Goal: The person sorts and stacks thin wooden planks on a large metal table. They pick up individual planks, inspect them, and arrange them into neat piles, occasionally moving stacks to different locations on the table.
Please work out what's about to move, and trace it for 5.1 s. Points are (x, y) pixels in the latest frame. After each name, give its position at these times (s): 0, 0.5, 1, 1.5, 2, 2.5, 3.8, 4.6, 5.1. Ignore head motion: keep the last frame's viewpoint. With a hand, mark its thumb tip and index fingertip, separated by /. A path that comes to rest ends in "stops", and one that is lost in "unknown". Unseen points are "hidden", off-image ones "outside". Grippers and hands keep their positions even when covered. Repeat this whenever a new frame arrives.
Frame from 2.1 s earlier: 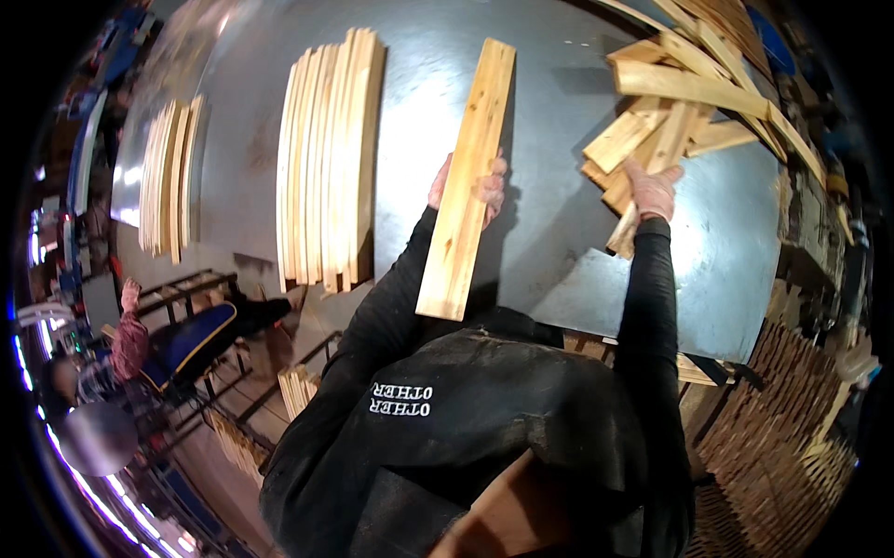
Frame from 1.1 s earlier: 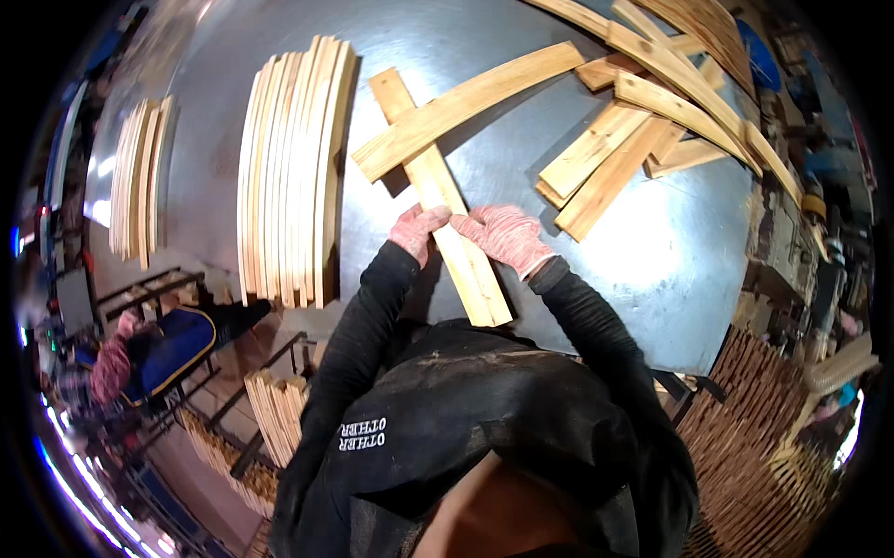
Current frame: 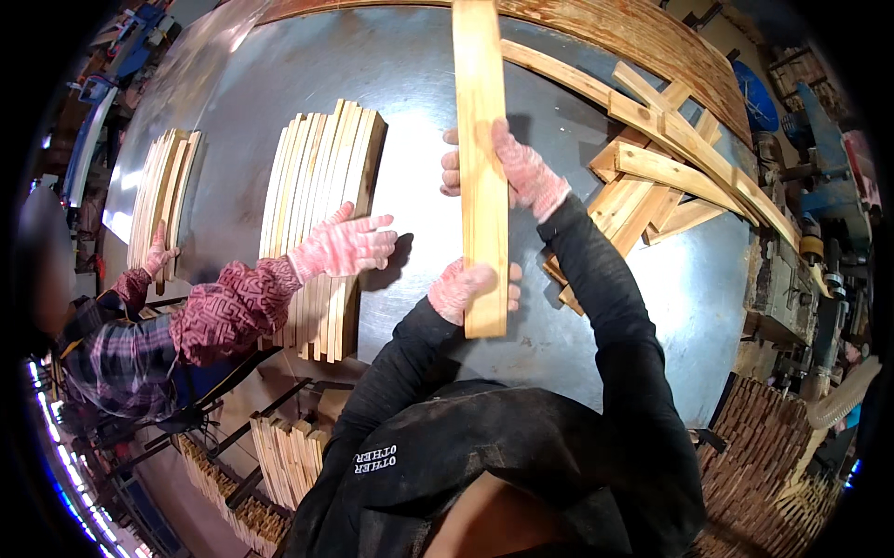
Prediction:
light wooden plank: (482, 167) (455, 214) (411, 233) (323, 247) (370, 216) (370, 216) (370, 216) hidden hidden
curved wooden plank: (629, 223) (624, 225) (598, 281) (418, 228) (259, 241) (226, 234) (202, 174) hidden hidden
light wooden plank: hidden hidden hidden (537, 119) (537, 119) (568, 97) (319, 226) (339, 232) (316, 225)
knotty wooden plank: hidden hidden hidden hidden hidden hidden (449, 114) (321, 212) (298, 209)
light wooden plank: hidden hidden hidden hidden hidden hidden hidden (582, 171) (428, 157)
left hand: (484, 267)/(494, 253) (428, 255)/(472, 258) (424, 277)/(419, 276) (349, 270)/(353, 276) (286, 257)/(263, 217) (235, 252)/(226, 250) (341, 273)/(339, 261) (340, 276)/(337, 265) (321, 268)/(315, 261)
right hand: (501, 128)/(456, 141) (589, 237)/(644, 229) (569, 330)/(613, 298) (487, 309)/(503, 253) (329, 268)/(328, 249) (558, 118)/(575, 73) (468, 151)/(495, 144) (572, 188)/(561, 123) (409, 161)/(439, 112)

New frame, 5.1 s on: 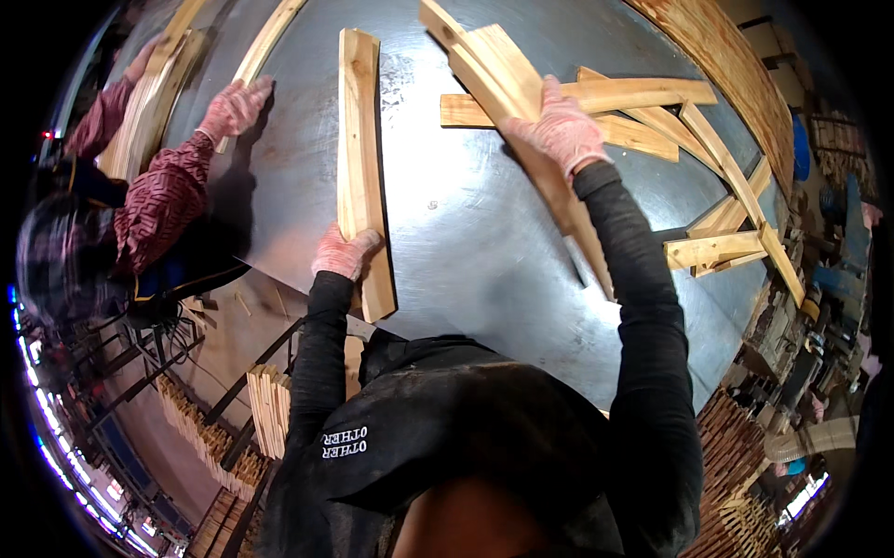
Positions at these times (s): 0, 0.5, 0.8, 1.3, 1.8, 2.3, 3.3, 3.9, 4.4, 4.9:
light wooden plank: (372, 181) (364, 196) (362, 193) (337, 193) (326, 175) (315, 167) hidden hidden hidden hidden
knotty wooden plank: (353, 160) (343, 180) (343, 180) (323, 180) (313, 168) (302, 163) hidden hidden hidden hidden
light wooden plank: (524, 133) (521, 149) (486, 131) (368, 190) (341, 176) (334, 164) hidden hidden hidden hidden
light wooden plank: (538, 160) (412, 197) (412, 197) (412, 197) (420, 201) (406, 123) (437, 112) (352, 122) (339, 132) (344, 144)
knotty wooden plank: (601, 128) (601, 128) (601, 128) (601, 128) (601, 128) (601, 128) (562, 111) (474, 195) (428, 208) (445, 185)
light wooden plank: (636, 92) (636, 92) (636, 92) (636, 92) (636, 92) (636, 92) (633, 99) (599, 178) (422, 150) (368, 149)
left hand: (373, 235)/(361, 222) (368, 243)/(357, 233) (367, 245)/(350, 232) (338, 228)/(316, 218) (341, 244)/(291, 209) (403, 236)/(399, 217) (420, 239)/(409, 226) (356, 239)/(328, 235) (365, 193)/(360, 194) (378, 258)/(349, 234)
right hand: (511, 136)/(551, 88) (505, 213)/(548, 179) (441, 196)/(499, 154) (347, 245)/(384, 209) (454, 179)/(451, 157) (456, 118)/(439, 105) (585, 121)/(608, 70) (583, 210)/(571, 157) (409, 119)/(412, 120) (447, 81)/(453, 102)

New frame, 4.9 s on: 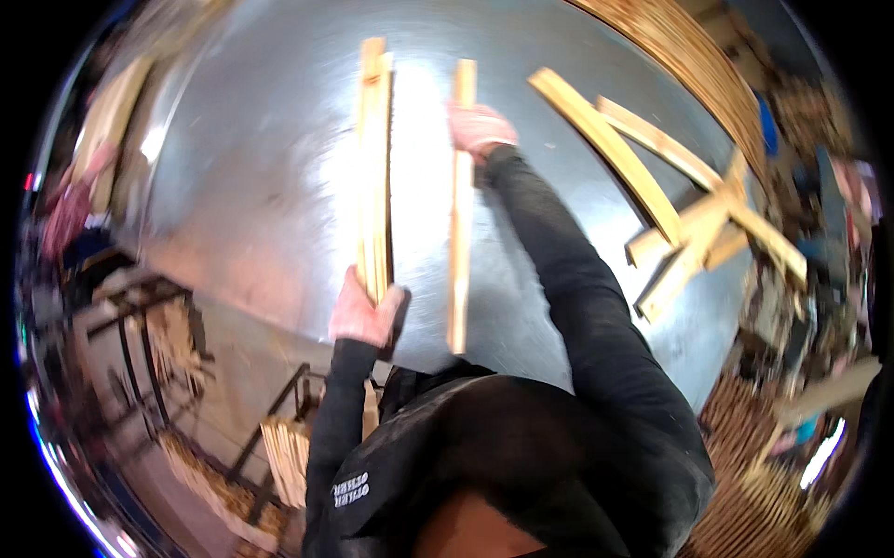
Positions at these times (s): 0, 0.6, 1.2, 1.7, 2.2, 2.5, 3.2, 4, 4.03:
light wooden plank: (369, 167) (395, 148) (371, 203) (343, 199) (283, 200) (289, 188) (256, 68) stops
knotty wooden plank: (461, 209) (452, 214) (399, 212) (401, 207) (401, 207) (401, 207) (405, 178) (348, 186) (368, 184)
light wooden plank: (383, 174) (418, 167) (378, 203) (366, 196) (366, 196) (366, 196) (362, 167) (330, 161) (347, 159)
curved wooden plank: (610, 146) (623, 159) (526, 189) (439, 208) (423, 176) (313, 202) (263, 97) stops
left hand: (400, 290)/(363, 268) (457, 299)/(392, 243) (391, 294)/(342, 248) (341, 279)/(340, 268) (288, 279)/(289, 273) (344, 296)/(301, 284) (329, 181)/(292, 167) (328, 259)/(287, 213) (356, 232)/(320, 181)
right hand: (455, 103)/(458, 125) (579, 137)/(600, 124) (550, 130)/(541, 135) (441, 150)/(450, 159) (424, 95)/(435, 115) (299, 182)/(321, 192) (395, 265)/(422, 225) (724, 258)/(736, 280) (725, 256)/(735, 279)

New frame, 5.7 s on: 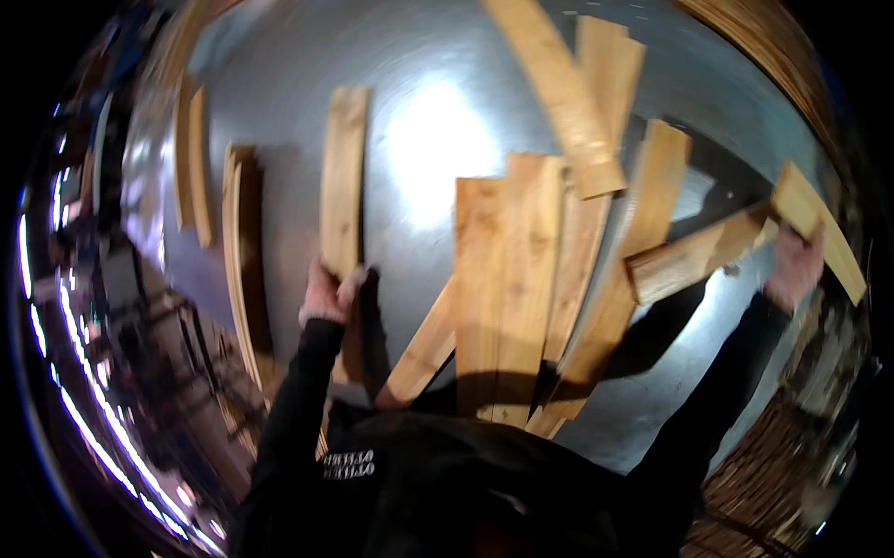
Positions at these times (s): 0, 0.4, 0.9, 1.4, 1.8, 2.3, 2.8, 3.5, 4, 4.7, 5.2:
light wooden plank: (183, 153) (183, 153) (164, 167) (194, 136) (182, 144) (164, 75) (178, 52) stops
knotty wooden plank: (249, 265) (249, 265) (249, 265) (249, 265) (249, 265) (249, 265) (236, 219) (226, 239) (214, 261) hidden hidden
light wooden plank: (235, 265) (235, 265) (235, 265) (235, 265) (235, 265) (235, 265) (230, 203) (219, 224) (209, 244) hidden hidden
curved wooden plank: (200, 167) (200, 167) (197, 155) (227, 125) (216, 131) (186, 62) hidden hidden hidden hidden hidden
wide curved wooden plank: (817, 230) (504, 140) (196, 172) (205, 137) (185, 144) (176, 68) (187, 52) stops
knotty wooden plank: (342, 223) (350, 218) (350, 218) (350, 218) (350, 218) (373, 203) (408, 349) (408, 349) (408, 349) (417, 276) (397, 245)
light wooden plank: hidden hidden hidden hidden hidden hidden (582, 335) (582, 335) (567, 331) (590, 498) (630, 458)
left hand: (347, 267)/(331, 247) (332, 268)/(308, 244) (190, 196)/(159, 204) (216, 192)/(203, 178) (211, 203)/(199, 198) (171, 92)/(162, 100) (232, 251)/(230, 231) (245, 258)/(221, 228) (238, 263)/(201, 237) (419, 282)/(396, 253) (430, 271)/(403, 235)
right hand: (810, 231)/(800, 205) (514, 235)/(526, 176) (219, 213)/(231, 190) (203, 153)/(224, 140) (187, 191)/(201, 172) (304, 189)/(325, 166) (244, 249)/(262, 227) (263, 277)/(273, 267) (504, 378)/(533, 363) (583, 498)/(586, 497) (621, 467)/(627, 465)

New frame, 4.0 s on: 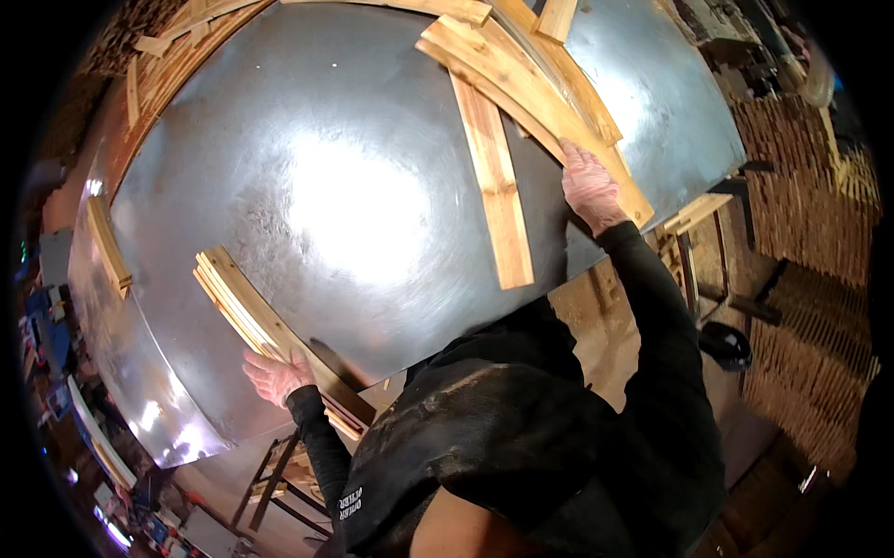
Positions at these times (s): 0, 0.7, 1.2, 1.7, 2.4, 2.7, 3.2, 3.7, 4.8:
knotty wooden plank: (272, 342) hidden hidden (289, 337) (289, 337) (287, 338) (288, 321) (262, 331) (273, 360)
light wooden plank: (256, 339) hidden hidden (272, 356) (272, 356) (275, 359) (282, 339) (253, 339) (263, 372)
knotty wooden plank: (493, 181) (444, 169) (409, 180) (444, 190) (305, 306) (306, 309) (297, 292) (270, 317) hidden
light wooden plank: (559, 119) (712, 252) (699, 206) hidden hidden hidden hidden hidden hidden
light wooden plank: hidden (567, 150) (567, 150) (532, 75) (366, 217) (355, 235) (318, 254) (274, 313) (282, 344)
light wooden plank: hidden hidden hidden hidden hidden hidden (474, 69) (474, 69) (483, 40)
left hand: (296, 345)/(243, 350) (449, 189)/(415, 182) (447, 180)/(405, 179) (474, 202)/(447, 210) (377, 256)/(361, 249) (324, 355)/(284, 388) (363, 357)/(310, 370) (345, 367)/(298, 378) (421, 181)/(415, 181)
right hand: (565, 173)/(566, 146) (709, 254)/(710, 255) (701, 214)/(702, 211) (569, 161)/(575, 111) (372, 213)/(380, 202) (371, 262)/(374, 204) (367, 298)/(335, 241) (328, 366)/(330, 346) (491, 103)/(513, 55)

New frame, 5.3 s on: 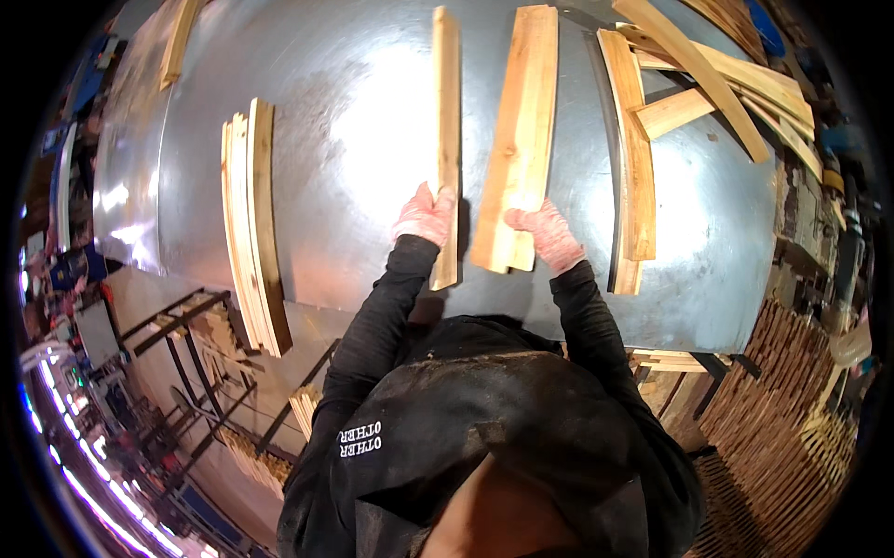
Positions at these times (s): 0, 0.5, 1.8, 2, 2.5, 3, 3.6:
light wooden plank: (446, 146) (380, 159) (271, 203) stops
light wooden plank: (520, 139) (519, 137) (606, 198) (606, 198) (606, 198) (579, 161) (506, 142)
brownish wooden plank: (633, 146) (633, 146) (436, 179) (396, 171) (480, 130) (373, 166) (340, 164)
curved wooden plank: (698, 70) (698, 70) (602, 156) (550, 93) (476, 205) (387, 170) (355, 166)
left hand: (455, 193)/(437, 184) (386, 217)/(352, 207) (438, 201)/(434, 203) (404, 178)/(399, 184) (423, 184)/(411, 170) (378, 221)/(356, 208) (352, 242)/(328, 236)
right hand: (503, 214)/(507, 198) (525, 222)/(538, 199) (738, 203)/(732, 167) (607, 195)/(610, 166) (547, 145)/(541, 137) (563, 204)/(594, 176) (524, 134)/(518, 127)

